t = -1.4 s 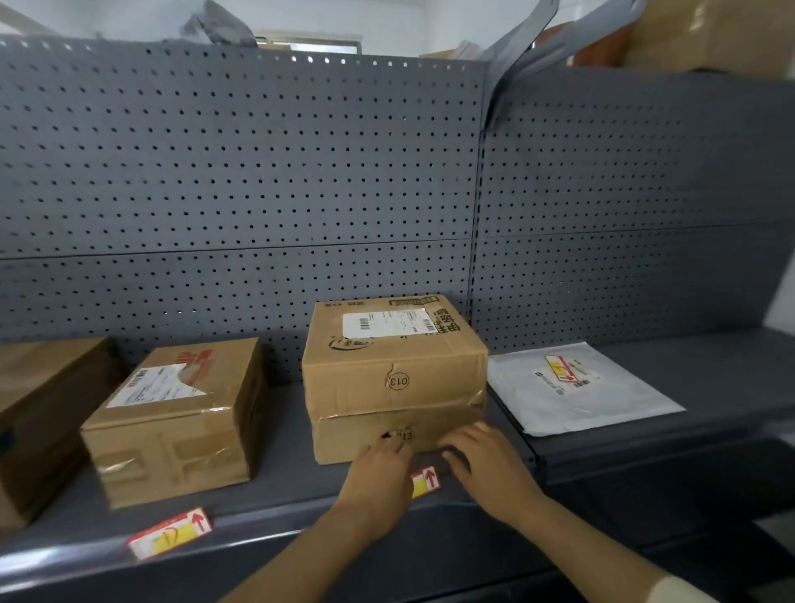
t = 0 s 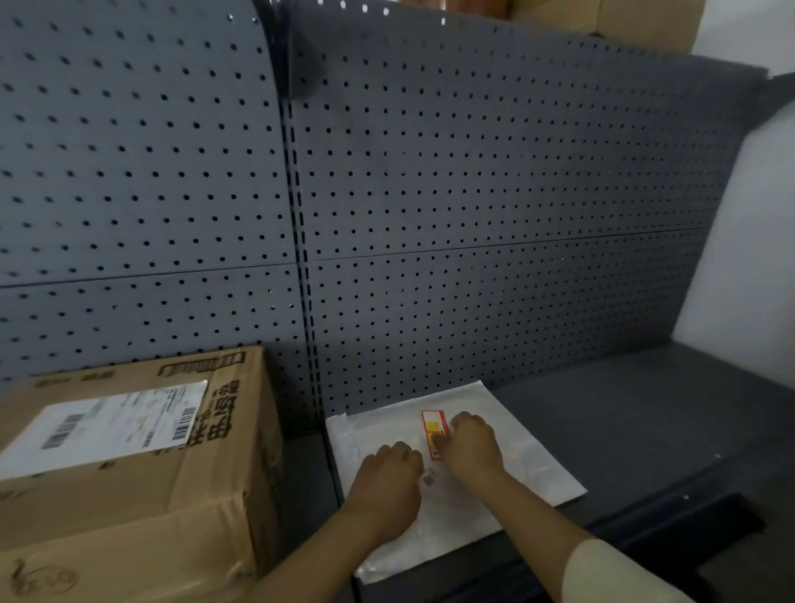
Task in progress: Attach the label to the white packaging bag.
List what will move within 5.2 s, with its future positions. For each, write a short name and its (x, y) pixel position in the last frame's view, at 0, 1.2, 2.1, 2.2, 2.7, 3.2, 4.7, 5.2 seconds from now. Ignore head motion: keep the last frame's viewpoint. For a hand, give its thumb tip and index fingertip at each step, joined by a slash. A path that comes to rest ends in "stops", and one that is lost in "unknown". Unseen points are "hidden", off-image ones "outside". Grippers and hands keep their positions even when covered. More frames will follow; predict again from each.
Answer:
red and yellow label: (436, 434) (471, 498) (493, 601) (487, 599) outside (497, 596) outside outside
left hand: (408, 471)/(417, 459) (443, 537)/(453, 506) outside/(448, 594) outside/(449, 599) outside/(447, 592) outside/(447, 595) outside/(477, 563) outside/(475, 574)
right hand: (435, 432)/(452, 428) (492, 482)/(480, 478) (515, 568)/(499, 574) (510, 565)/(494, 570) (518, 572)/(505, 571) (529, 585)/(520, 563) outside/(538, 595) outside/(502, 591)

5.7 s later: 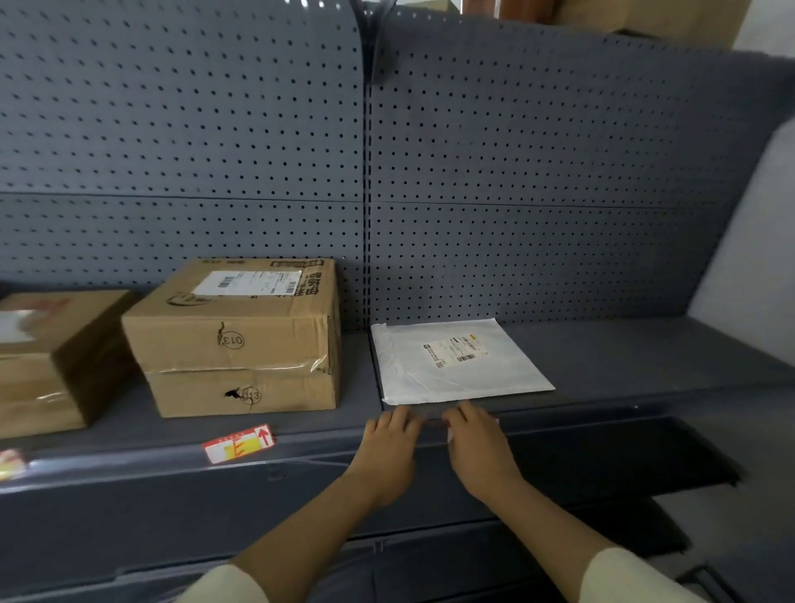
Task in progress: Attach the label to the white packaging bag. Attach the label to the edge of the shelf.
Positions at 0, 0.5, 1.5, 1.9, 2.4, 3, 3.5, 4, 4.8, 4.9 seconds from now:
red and yellow label D: (7, 465) (7, 465) (7, 465) (7, 465) (7, 465) (3, 468) (9, 473) (4, 478) outside outside
left hand: (406, 448)/(425, 405) (215, 474)/(223, 429) (203, 472)/(222, 431) (190, 470)/(213, 441) (42, 495)/(62, 489) outside outside outside outside outside
right hand: (452, 434)/(441, 414) (285, 456)/(265, 418) (270, 471)/(257, 439) (261, 474)/(249, 444) (125, 493)/(120, 484) outside (9, 488)/outside (4, 483)/outside (19, 473)/outside (13, 474)/outside

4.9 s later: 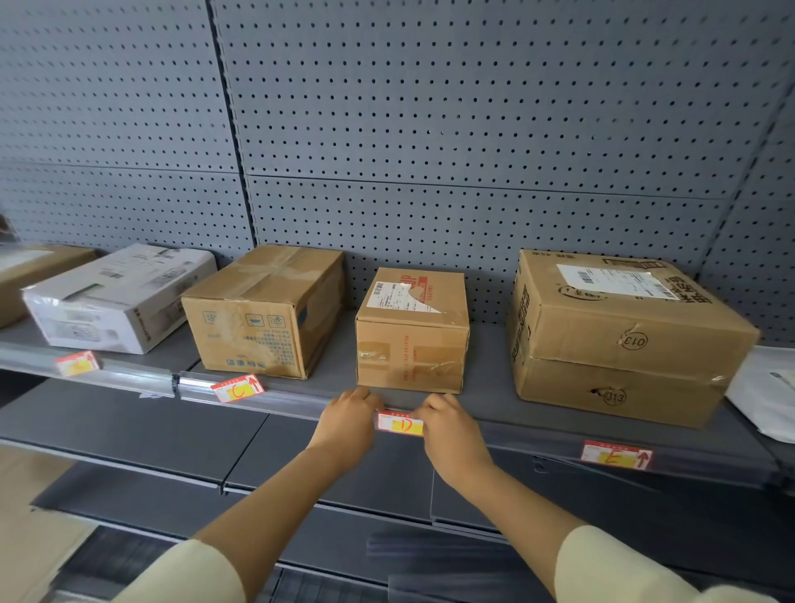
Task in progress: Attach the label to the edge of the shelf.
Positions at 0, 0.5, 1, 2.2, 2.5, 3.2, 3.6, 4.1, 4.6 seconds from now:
left hand: (366, 414)/(383, 396) (334, 423)/(354, 405) (213, 404)/(241, 384) (202, 400)/(225, 379) (203, 399)/(229, 378) (119, 402)/(142, 374) (39, 382)/(66, 356) (38, 370)/(64, 349) (37, 375)/(65, 350)
right hand: (433, 425)/(412, 406) (444, 423)/(434, 420) (290, 413)/(281, 404) (257, 409)/(242, 386) (253, 407)/(241, 382) (166, 430)/(156, 412) (82, 377)/(76, 356) (82, 373)/(79, 352) (78, 380)/(67, 360)

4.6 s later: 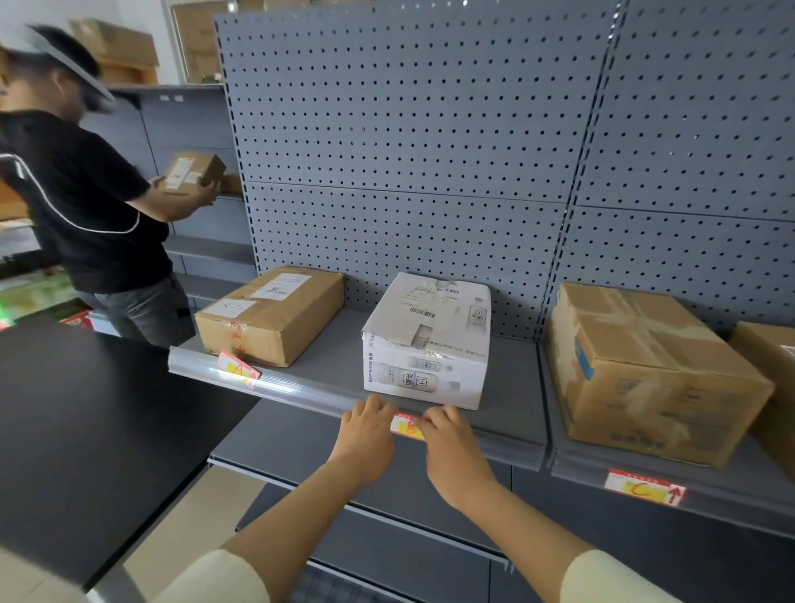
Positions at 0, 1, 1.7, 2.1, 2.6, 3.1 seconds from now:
left hand: (384, 430)/(397, 400) (229, 397)/(244, 361) (204, 372)/(227, 345) (202, 380)/(227, 355) stops
right hand: (436, 442)/(413, 415) (300, 425)/(286, 405) (241, 384)/(237, 369) (243, 386)/(237, 372) (238, 388)/(236, 370) (237, 395)/(232, 371)

